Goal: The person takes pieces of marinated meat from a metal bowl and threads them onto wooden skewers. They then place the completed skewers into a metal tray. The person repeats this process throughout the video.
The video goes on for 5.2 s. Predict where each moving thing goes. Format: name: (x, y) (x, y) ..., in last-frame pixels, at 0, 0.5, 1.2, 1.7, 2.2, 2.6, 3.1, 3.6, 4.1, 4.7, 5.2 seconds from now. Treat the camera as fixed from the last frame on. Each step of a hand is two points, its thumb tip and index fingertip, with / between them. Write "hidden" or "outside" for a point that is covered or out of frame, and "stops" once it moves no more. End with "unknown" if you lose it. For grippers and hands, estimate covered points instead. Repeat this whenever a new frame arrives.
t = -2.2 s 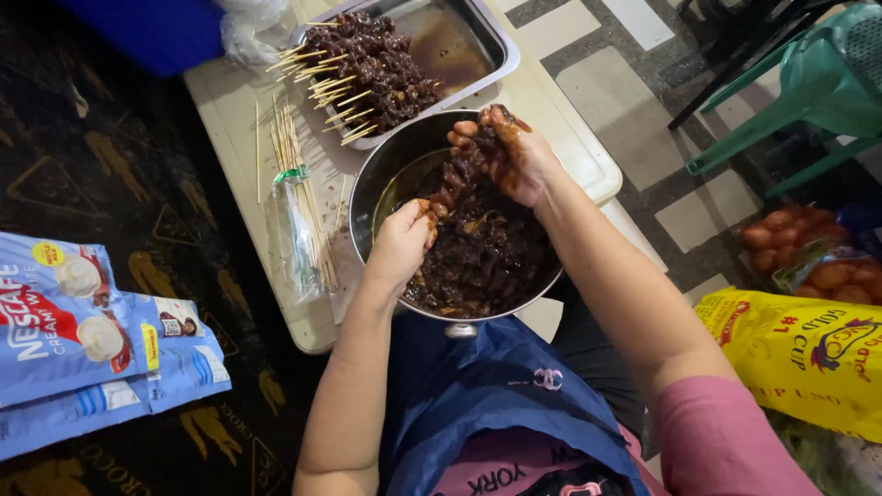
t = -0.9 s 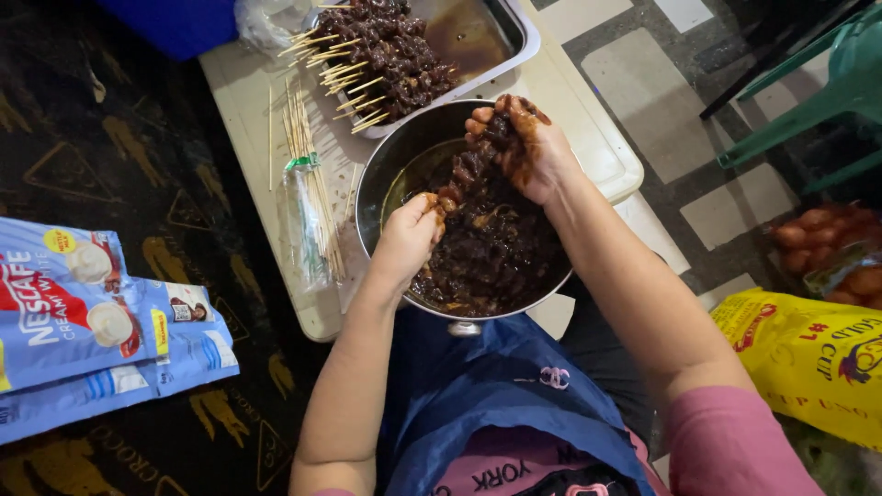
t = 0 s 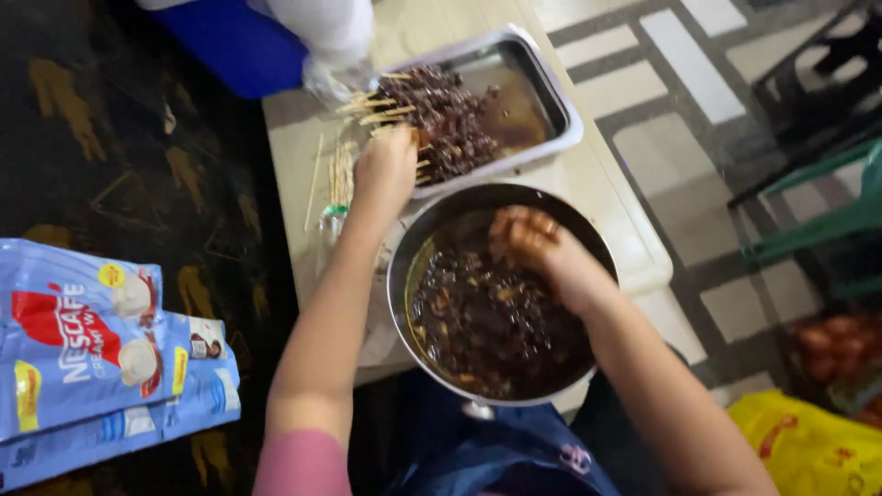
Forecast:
wooden skewer loaded with meat: (438, 138) (399, 89) hidden hidden hidden hidden hidden hidden hidden hidden hidden
wooden skewer: (314, 182) (318, 170) (323, 158) (279, 138) (441, 233) (499, 269) (506, 272) (513, 275) (516, 268) stops
small marinated meat piece: hidden hidden hidden hidden (509, 229) (535, 226) (547, 213) (542, 226) (542, 217) stops
left hand: (411, 143)/(411, 139) (356, 96)/(357, 98) (313, 174)/(324, 178) (281, 149)/(275, 147) (415, 283)/(432, 272) (474, 300)/(484, 287) (468, 304)/(479, 292) (472, 307)/(485, 295) (475, 302)/(485, 290) (475, 300)/(485, 289) (481, 293)/(489, 283)
right hand: (509, 227)/(500, 210) (510, 356)/(479, 319) (525, 251)/(545, 236) (516, 293)/(519, 302) (501, 247)/(493, 218) (526, 235)/(526, 200) (537, 210)/(537, 200) (543, 207)/(543, 199) (542, 205)/(541, 196) (541, 204)/(539, 195) (539, 201)/(533, 201)

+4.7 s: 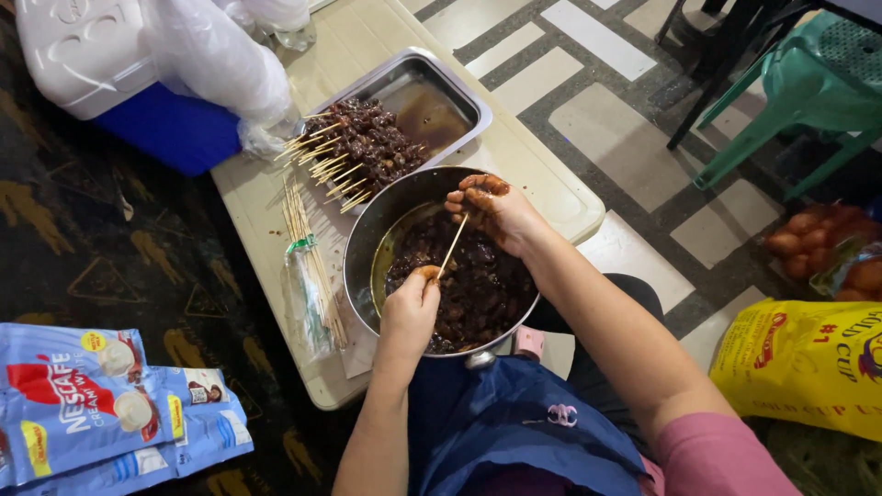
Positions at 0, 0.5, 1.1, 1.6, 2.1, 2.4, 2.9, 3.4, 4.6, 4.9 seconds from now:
wooden skewer: (452, 245) (455, 242) (464, 234) (465, 235) (469, 236) (469, 232) (463, 232) (448, 232) (441, 230) (429, 199)
small marinated meat piece: (473, 203) (473, 200) (477, 201) (476, 201) (477, 205) (477, 204) (475, 203) (450, 199) (441, 208) (431, 218)
left hand: (431, 285)/(439, 273) (437, 279)/(443, 268) (451, 272)/(461, 257) (457, 267)/(462, 254) (463, 263)/(468, 255) (458, 266)/(462, 256) (453, 265)/(463, 260) (447, 255)/(454, 250) (439, 251)/(440, 255) (427, 234)/(434, 223)
right hand: (466, 187)/(463, 180) (465, 185)/(461, 188) (473, 176)/(467, 184) (474, 175)/(468, 189) (476, 174)/(470, 188) (476, 173)/(471, 188) (475, 172)/(469, 190) (448, 162)/(440, 181) (428, 181)/(434, 195) (419, 192)/(415, 204)

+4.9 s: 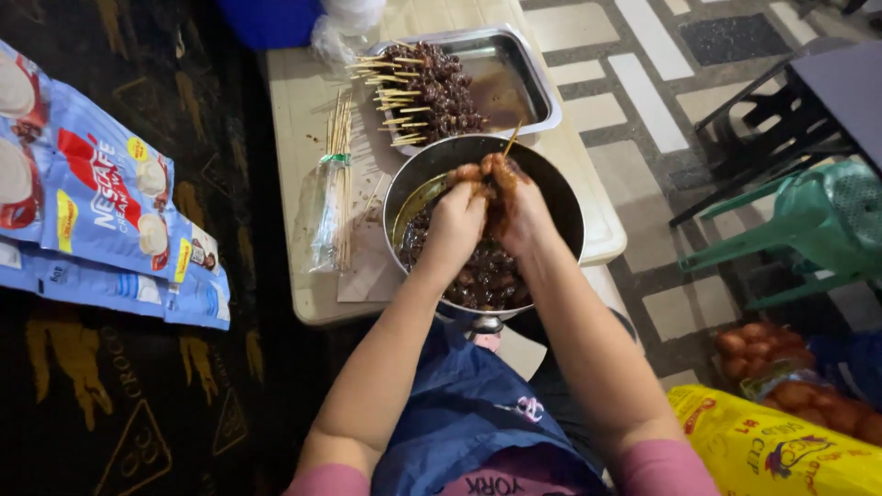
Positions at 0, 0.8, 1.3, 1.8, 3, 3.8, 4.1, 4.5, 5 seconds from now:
wooden skewer: (500, 165) (458, 133) (460, 132) (465, 129) (503, 196) (507, 199) stops
small marinated meat piece: (493, 183) (438, 185) (438, 185) (441, 186) (470, 226) (476, 230) (480, 234) (487, 232) (489, 230)
left hand: (485, 197)/(493, 190) (423, 203)/(432, 196) (423, 198)/(433, 198) (427, 203)/(433, 199) (460, 236)/(454, 243) (467, 241)/(460, 246) (462, 246)/(472, 242) (480, 244)/(473, 240) (478, 242)/(476, 236)
right hand: (495, 154)/(484, 164) (475, 226)/(481, 227) (500, 218)/(508, 206) (505, 210)/(487, 205) (540, 146)/(535, 149) (544, 147)/(536, 151) stops

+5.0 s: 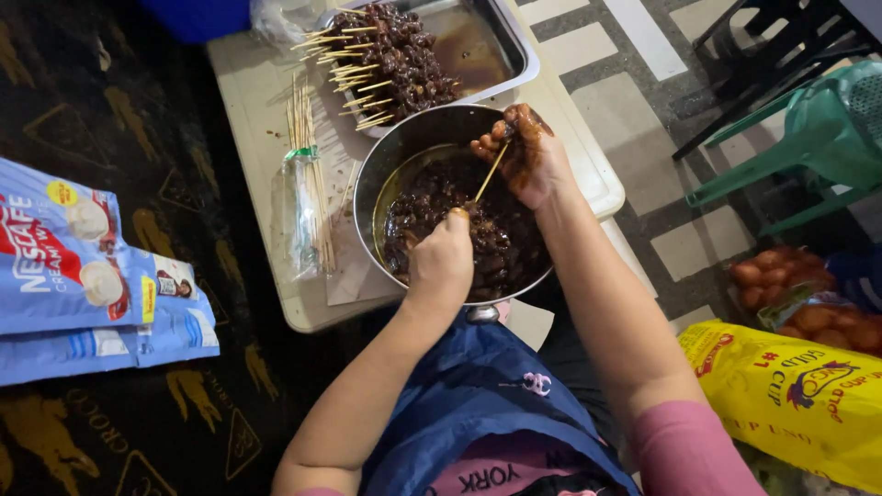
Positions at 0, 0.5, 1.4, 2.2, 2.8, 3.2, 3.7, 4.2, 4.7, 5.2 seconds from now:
wooden skewer: (489, 176) (478, 172) (455, 129) (443, 122) (470, 161) (474, 168) (476, 170) (482, 172) (484, 167) (479, 162)
small marinated meat piece: (471, 211) (465, 209) (440, 182) (418, 173) (441, 199) (444, 207) (451, 208) (457, 211) (464, 212) (466, 202)
dark marinated meat piece: (514, 128) (496, 115) (446, 160) (432, 150) (456, 178) (461, 186) (466, 187) (471, 188) (477, 185) (477, 175)
reddish-brown marinated meat piece: hidden hidden hidden (478, 140) (510, 102) (519, 102) (509, 108) (510, 123) (505, 117) (501, 103)
left hand: (460, 226)/(458, 219) (458, 221)/(454, 220) (434, 196)/(439, 206) (408, 193)/(413, 190) (426, 220)/(425, 222) (431, 226)/(429, 228) (441, 228)/(440, 225) (443, 231)/(443, 229) (451, 228)/(456, 239) (457, 216)/(470, 227)
right hand: (522, 104)/(508, 116) (502, 92)/(490, 108) (440, 134)/(438, 146) (472, 161)/(465, 118) (508, 101)/(498, 102) (514, 95)/(502, 106) (505, 101)/(493, 113) (516, 99)/(508, 103) (513, 98)/(499, 112) (498, 100)/(484, 122)

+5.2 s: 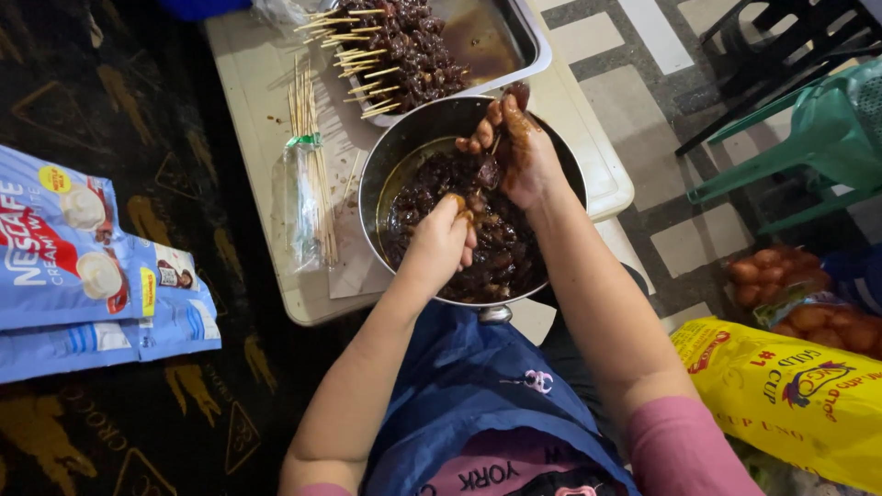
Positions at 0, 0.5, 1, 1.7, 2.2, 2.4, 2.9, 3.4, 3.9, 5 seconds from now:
wooden skewer: (489, 158) (499, 155) (491, 132) (490, 111) (486, 105) (493, 112) (492, 114) (495, 113) (478, 114) (443, 105)
small marinated meat piece: (474, 200) (477, 197) (472, 179) hidden hidden hidden hidden hidden hidden (429, 161)
dark marinated meat piece: (487, 172) (492, 171) (485, 152) (476, 142) (474, 143) (474, 145) (479, 144) (481, 147) (468, 146) (438, 137)
reddish-brown marinated meat piece: (514, 98) (525, 112) (504, 115) (498, 95) (489, 93) (501, 97) (502, 98) (503, 95) (482, 111) (441, 115)
left hand: (464, 215)/(478, 225) (461, 213)/(465, 216) (460, 200)/(470, 203) (460, 174)/(475, 173) (459, 170)/(464, 174) (462, 179)/(466, 185) (458, 182)/(464, 187) (463, 180)/(466, 185) (443, 179)/(458, 171) (418, 174)/(426, 180)
right hand: (512, 95)/(496, 117) (542, 83)/(524, 91) (528, 90)/(479, 93) (483, 114)/(472, 112) (474, 122)/(458, 109) (485, 110)/(475, 123) (503, 99)/(476, 106) (508, 96)/(485, 86) (517, 89)/(475, 90) (447, 190)/(457, 178)

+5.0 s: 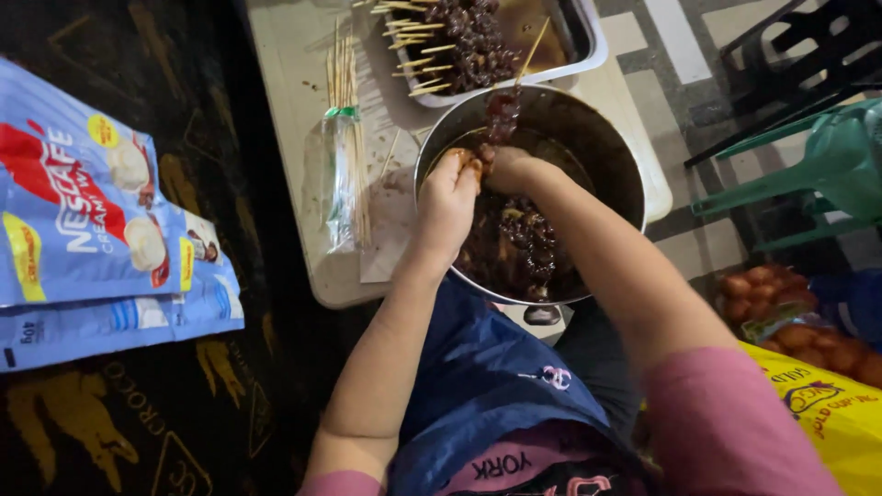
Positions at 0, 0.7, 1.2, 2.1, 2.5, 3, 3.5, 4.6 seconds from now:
wooden skewer: (509, 96) (514, 96) (524, 131) (498, 121) (496, 113) (486, 83) (518, 159) (526, 161)
small marinated meat piece: (484, 153) (486, 153) (493, 167) hidden hidden hidden (478, 193) (493, 202)
dark marinated meat piece: (498, 130) (499, 131) (507, 150) (479, 147) (477, 139) (483, 157) (490, 178) (506, 185)
reddish-brown marinated meat piece: (504, 106) (509, 107) (523, 134) (494, 129) (492, 122) (479, 95) (507, 165) (522, 166)
marinated meat chunk: hidden hidden hidden hidden hidden (519, 138) (571, 106) (571, 108)
left hand: (471, 166)/(477, 173) (472, 171)/(477, 173) (479, 183)/(482, 181) (453, 179)/(461, 179) (453, 168)/(460, 176) (450, 139)/(451, 130) (464, 203)/(453, 213) (480, 214)/(472, 219)
right hand: (477, 181)/(486, 170) (543, 193)/(533, 183) (566, 138)/(571, 103) (586, 245)/(586, 248) (480, 217)/(486, 224) (510, 137)/(492, 146) (575, 86)/(559, 92) (585, 89)/(565, 87)

